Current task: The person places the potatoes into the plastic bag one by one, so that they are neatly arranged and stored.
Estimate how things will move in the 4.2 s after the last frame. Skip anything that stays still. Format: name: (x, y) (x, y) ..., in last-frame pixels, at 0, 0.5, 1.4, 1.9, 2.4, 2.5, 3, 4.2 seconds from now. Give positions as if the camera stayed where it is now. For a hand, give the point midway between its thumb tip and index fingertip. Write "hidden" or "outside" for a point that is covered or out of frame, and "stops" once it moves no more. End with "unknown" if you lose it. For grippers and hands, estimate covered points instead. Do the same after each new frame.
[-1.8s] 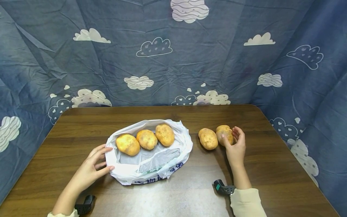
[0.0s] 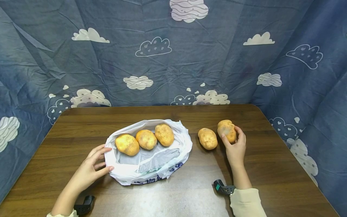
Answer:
large potato with a grey patch: (227, 131) (225, 129) (205, 127) (188, 131) (175, 135) (172, 136) (161, 140) (142, 154)
right hand: (233, 130) (231, 128) (212, 128) (195, 131) (182, 136) (179, 137) (169, 140) (151, 151)

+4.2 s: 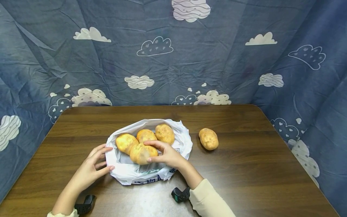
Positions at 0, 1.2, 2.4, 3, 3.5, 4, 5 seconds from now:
large potato with a grey patch: (143, 154) (141, 161) (143, 162) stops
right hand: (152, 151) (152, 152) (170, 136) (190, 129) (201, 132) (212, 134) (215, 139)

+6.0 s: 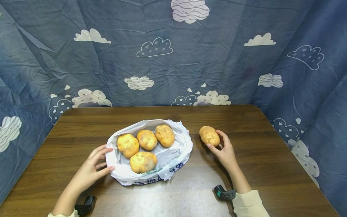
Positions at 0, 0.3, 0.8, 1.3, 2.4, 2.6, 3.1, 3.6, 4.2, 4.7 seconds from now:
oval yellow-brown potato: (209, 136) (209, 135) (200, 134) (188, 136) (171, 139) (171, 141) (171, 144) (169, 150) (168, 152) hidden
right hand: (216, 137) (216, 137) (208, 135) (196, 137) (181, 139) (181, 140) (182, 142) (180, 145) (180, 146) unknown

